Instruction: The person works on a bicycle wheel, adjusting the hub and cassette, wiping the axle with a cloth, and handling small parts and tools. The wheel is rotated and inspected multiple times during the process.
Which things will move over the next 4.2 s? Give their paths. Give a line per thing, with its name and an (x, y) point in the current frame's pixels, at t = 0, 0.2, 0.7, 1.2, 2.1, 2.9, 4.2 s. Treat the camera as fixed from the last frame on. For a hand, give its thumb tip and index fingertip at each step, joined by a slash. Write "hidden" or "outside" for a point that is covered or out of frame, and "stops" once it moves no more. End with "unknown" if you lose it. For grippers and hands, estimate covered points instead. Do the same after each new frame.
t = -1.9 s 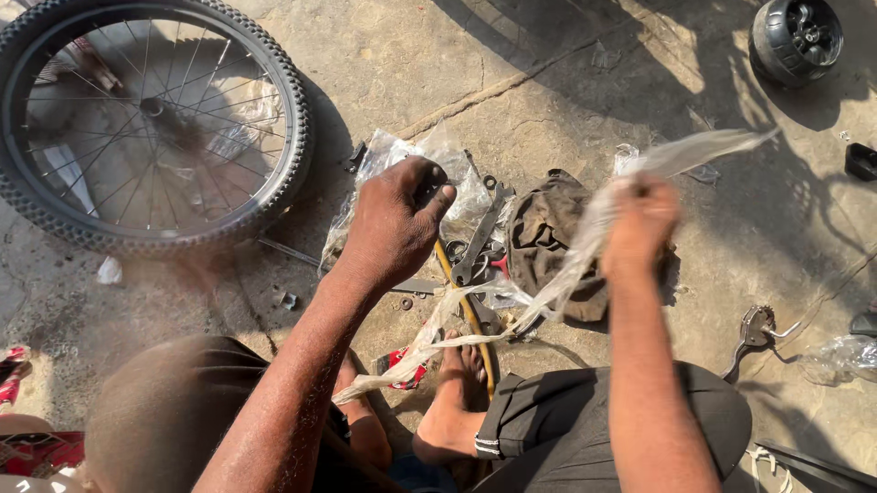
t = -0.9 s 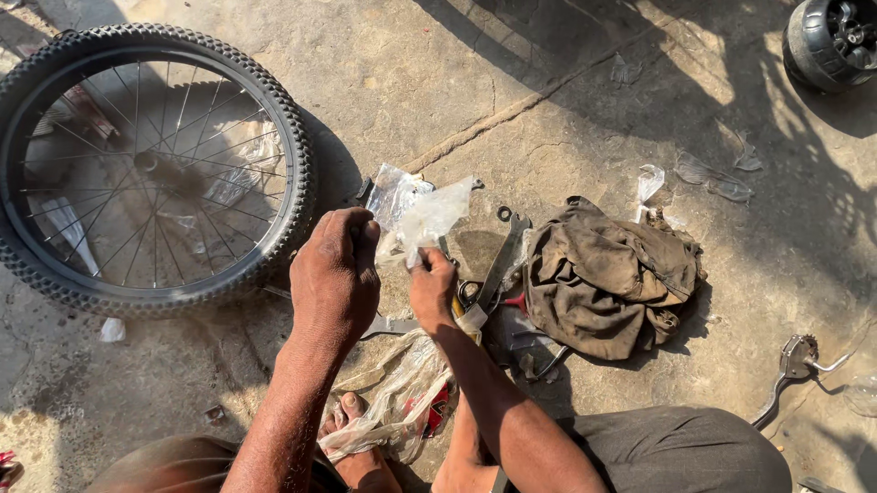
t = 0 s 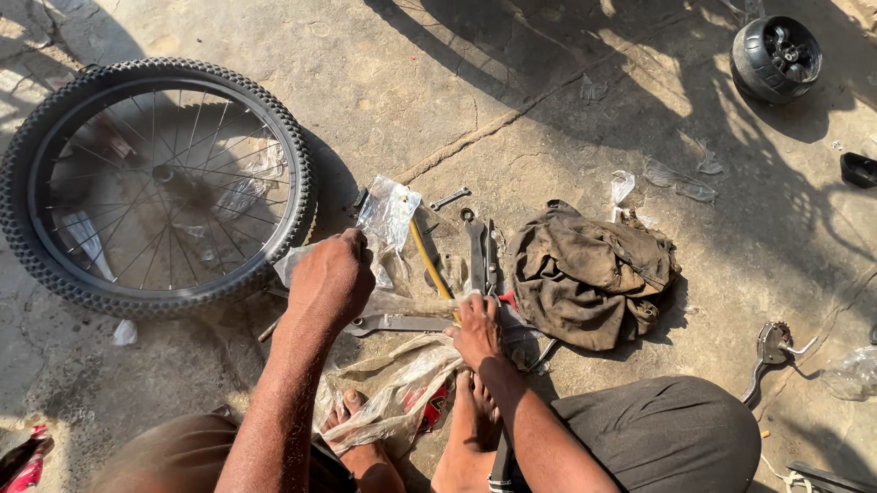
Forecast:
long clear plastic wrapping strip: (395, 383) (395, 383) (395, 383) (436, 354) (431, 298) (355, 236) (368, 257)
crumpled clear plastic bag: (293, 264) (295, 259) (300, 271) (300, 312) (380, 230) (298, 130) (319, 215)
small red wrapper: (434, 408) (434, 408) (434, 408) (434, 408) (395, 323) (395, 310) hidden
yellow hose: (444, 290) (466, 297) (499, 286) (519, 260) stops
left hand: (366, 248)/(358, 251) (374, 250)/(365, 252) (384, 251)/(376, 253) (379, 255)/(370, 258) (350, 231)/(358, 219) (303, 222)/(300, 205) (345, 278)/(337, 280)
right hand: (460, 326)/(460, 307) (473, 320)/(482, 297) (510, 265)/(516, 269) (432, 362)/(431, 346) (464, 246)/(469, 222) (399, 293)/(400, 281) (372, 253)/(376, 234)

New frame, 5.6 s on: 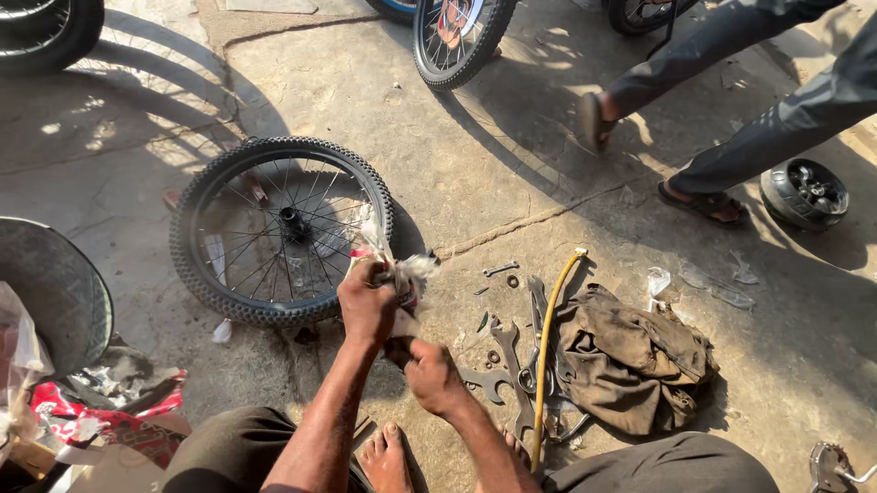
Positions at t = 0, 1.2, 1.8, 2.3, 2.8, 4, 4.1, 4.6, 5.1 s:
dirty brown rag: (630, 363) (630, 363) (630, 363) (630, 363) (613, 345) (480, 359) (484, 348) (490, 343) (495, 343)
small metal axle nut: hidden hidden hidden (458, 269) (440, 247) hidden hidden hidden hidden
left hand: (393, 282)/(394, 271) (337, 225)/(337, 224) (370, 228)/(370, 229) (451, 268)/(452, 267) (443, 251)/(443, 241) (481, 310)/(487, 310) (480, 311)/(478, 314) (474, 320)/(473, 304) (474, 332)/(478, 302)
right hand: (416, 338)/(409, 336) (443, 75)/(441, 47) (397, 328)/(395, 319) (459, 280)/(462, 254) (590, 378)/(620, 370) (496, 315)/(494, 307) (496, 319)/(492, 306) (491, 316)/(487, 307) (501, 307)/(494, 305)

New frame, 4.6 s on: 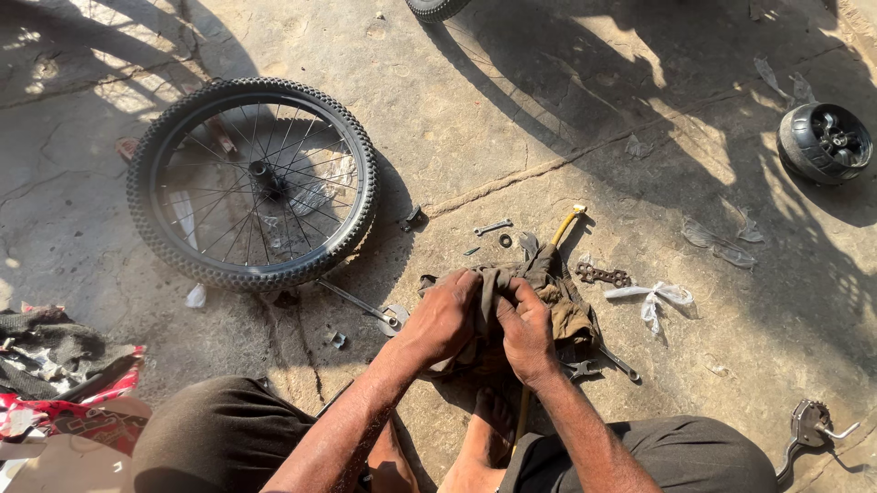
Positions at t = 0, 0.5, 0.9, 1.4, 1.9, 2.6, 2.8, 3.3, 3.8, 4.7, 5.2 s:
dirty brown rag: (496, 322) (501, 321) (491, 322) (488, 323) (616, 266) (571, 286) stops
black axle rod: (336, 397) (336, 397) hidden hidden hidden hidden hidden (352, 397) (355, 340) (387, 306) (518, 266)
small metal axle nut: hidden hidden hidden (470, 298) (446, 273) (402, 324) hidden hidden hidden hidden hidden
left hand: (479, 301)/(478, 282) (479, 314)/(483, 281) (468, 302)/(475, 295) (473, 302)/(469, 288) (442, 276)/(448, 282) (399, 334)/(398, 317) (362, 342)/(365, 333) (336, 392)/(334, 401) (357, 315)/(354, 319) (379, 277)/(380, 267) (474, 211)/(490, 202)
right hand: (498, 296)/(493, 286) (509, 285)/(501, 282) (486, 297)/(486, 289) (530, 261)/(522, 260) (704, 236)/(700, 239) (406, 336)/(396, 316) (416, 335)/(413, 326) (440, 330)/(437, 320) (441, 341)/(432, 328) (388, 330)/(388, 316) (459, 302)/(473, 303)

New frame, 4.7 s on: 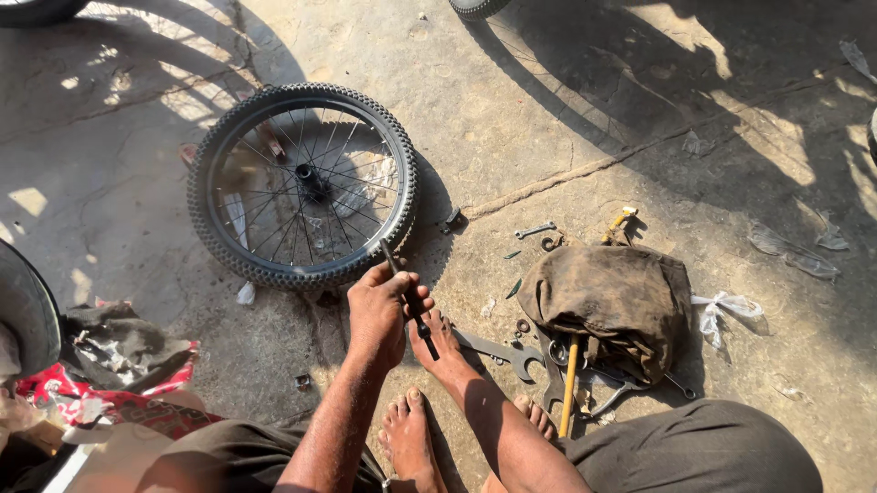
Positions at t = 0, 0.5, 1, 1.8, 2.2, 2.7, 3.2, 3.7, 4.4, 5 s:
black axle rod: (410, 300) (518, 250) (739, 255) (748, 264) (780, 312) (507, 349) hidden hidden (597, 339) (625, 316)
long slim steel spanner: hidden hidden outside outside outside (615, 327) hidden hidden outside outside
left hand: (406, 271)/(408, 262) (503, 206)/(521, 198) (748, 265)/(740, 248) (756, 276)/(773, 248) (786, 336)/(798, 300) (513, 351)/(508, 343) (529, 421)/(512, 410) (503, 387)/(452, 368) (594, 318)/(600, 330) (647, 318)/(640, 313)
right hand: (417, 326)/(417, 312) (488, 301)/(503, 303) (775, 341)/(755, 359) (803, 325)/(817, 262) (829, 371)/(851, 318) (589, 331)/(573, 323) (564, 344)/(551, 343) (589, 363)/(568, 354) (772, 425)/(713, 378) outside/(871, 448)

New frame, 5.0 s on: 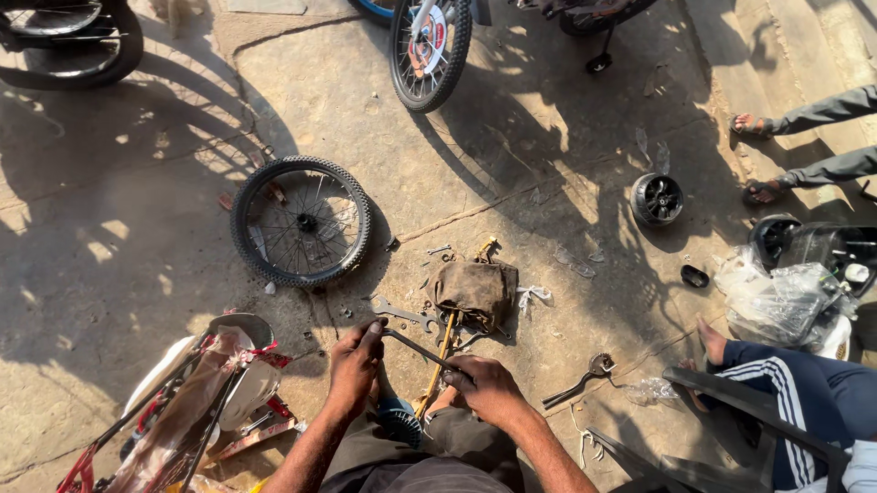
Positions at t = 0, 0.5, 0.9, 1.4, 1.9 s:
black axle rod: (375, 329) (531, 343) (575, 318) (579, 202) (686, 133)
long slim steel spanner: (421, 351) (558, 384) (599, 359) (596, 251) (663, 181)
left hand: (376, 330)/(387, 327) (534, 327)/(535, 332) (581, 319)/(574, 322) (583, 199)/(580, 208) (670, 136)/(694, 127)
right hand: (446, 378)/(448, 366) (565, 402)/(561, 393) (617, 389)/(610, 381) (612, 269)/(606, 267) (663, 191)/(661, 198)

